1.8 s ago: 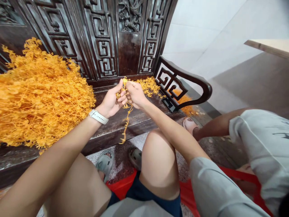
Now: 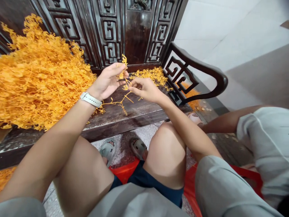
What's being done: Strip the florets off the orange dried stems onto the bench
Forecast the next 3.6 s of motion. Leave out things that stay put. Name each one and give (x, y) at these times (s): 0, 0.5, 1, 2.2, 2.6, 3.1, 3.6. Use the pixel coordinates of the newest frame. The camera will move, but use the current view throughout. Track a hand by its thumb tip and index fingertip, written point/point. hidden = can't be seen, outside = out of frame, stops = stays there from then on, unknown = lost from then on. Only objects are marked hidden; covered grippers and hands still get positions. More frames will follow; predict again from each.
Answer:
orange dried stem: (123, 92) (133, 90) (133, 94) (136, 94) (136, 94) (131, 95) (131, 95)
left hand: (126, 58)/(126, 67) (138, 73)/(132, 73) (132, 81)/(130, 69) (135, 81)/(129, 74) (131, 75)/(130, 74) (122, 67)/(131, 76) (126, 68)/(131, 78)
right hand: (128, 88)/(131, 89) (134, 85)/(135, 77) (137, 87)/(133, 75) (133, 67)/(132, 75) (134, 69)/(136, 76) (127, 72)/(128, 81) (128, 73)/(126, 74)

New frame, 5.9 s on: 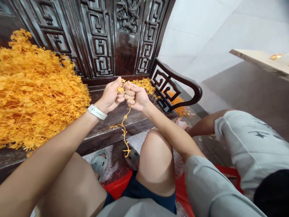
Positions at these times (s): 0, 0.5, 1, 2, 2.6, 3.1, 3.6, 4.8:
orange dried stem: (125, 118) (141, 113) (155, 116) (135, 120) stops
left hand: (124, 69)/(118, 85) (113, 56)/(107, 79) (143, 71)/(137, 80) (111, 102)/(108, 103) (109, 105)/(106, 105) (110, 106)/(107, 106) (110, 108)/(108, 108) (112, 113)/(108, 111)
right hand: (124, 82)/(129, 86) (147, 75)/(149, 81) (159, 78)/(161, 85) (131, 101)/(133, 98) (127, 103)/(128, 102) (139, 100)/(139, 100) (134, 103)/(133, 102) (180, 134)/(179, 133)

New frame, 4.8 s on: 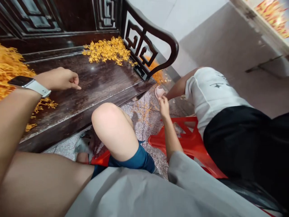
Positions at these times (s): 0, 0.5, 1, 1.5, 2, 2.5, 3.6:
orange dried stem: hidden hidden (31, 103) (24, 95) (22, 85) (31, 89) (26, 90)
left hand: (80, 89)/(73, 87) (55, 56)/(48, 54) outside outside outside (12, 85)/outside outside
right hand: (160, 98)/(159, 98) (147, 80)/(146, 79) (38, 99)/(48, 93) (22, 84)/(27, 78) (34, 83)/(37, 76) (39, 83)/(40, 82) (31, 85)/(37, 87)

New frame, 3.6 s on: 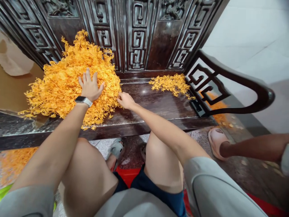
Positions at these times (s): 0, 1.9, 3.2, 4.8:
orange dried stem: (114, 101) (163, 112) (141, 95) (137, 85)
right hand: (118, 99)/(119, 100) (177, 101)/(184, 101) (158, 81)/(155, 90) (151, 75)/(160, 84)

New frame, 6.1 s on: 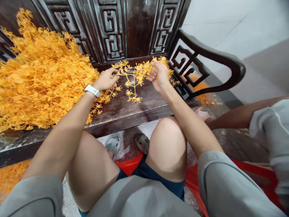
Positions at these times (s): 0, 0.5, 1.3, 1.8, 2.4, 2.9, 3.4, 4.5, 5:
orange dried stem: (132, 77) (128, 86) (131, 74) (132, 82) (133, 79) (134, 80) (134, 72) (113, 74) (129, 85)
left hand: (120, 78)/(119, 75) (122, 85)/(114, 68) (132, 64)/(132, 72) (143, 76)/(136, 81) (137, 71)/(134, 75) (139, 70)/(138, 77) (139, 75)/(133, 77) (119, 60)/(120, 69) (132, 76)/(132, 80)
right hand: (146, 56)/(150, 66) (142, 60)/(142, 68) (135, 74)/(139, 66) (134, 63)/(136, 74) (137, 58)/(139, 74) (136, 58)/(137, 74) (133, 60)/(138, 74) (175, 45)/(166, 46) (159, 57)/(154, 64)

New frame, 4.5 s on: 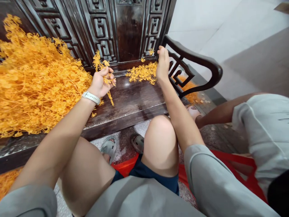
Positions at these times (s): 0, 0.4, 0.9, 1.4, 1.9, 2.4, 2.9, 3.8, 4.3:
orange dried stem: (105, 77) (121, 87) (125, 91) (110, 79) (95, 66) (107, 76) (114, 78) (118, 88) (96, 85)
left hand: (110, 63)/(112, 72) (124, 77)/(124, 81) (133, 82)/(131, 86) unknown
right hand: (162, 49)/(154, 50) (148, 60)/(144, 66) (125, 73)/(128, 75) (104, 103)/(108, 107) (138, 82)/(140, 78) (144, 94)/(143, 89) (126, 78)/(129, 79) (120, 80)/(125, 81) (125, 107)/(124, 104)

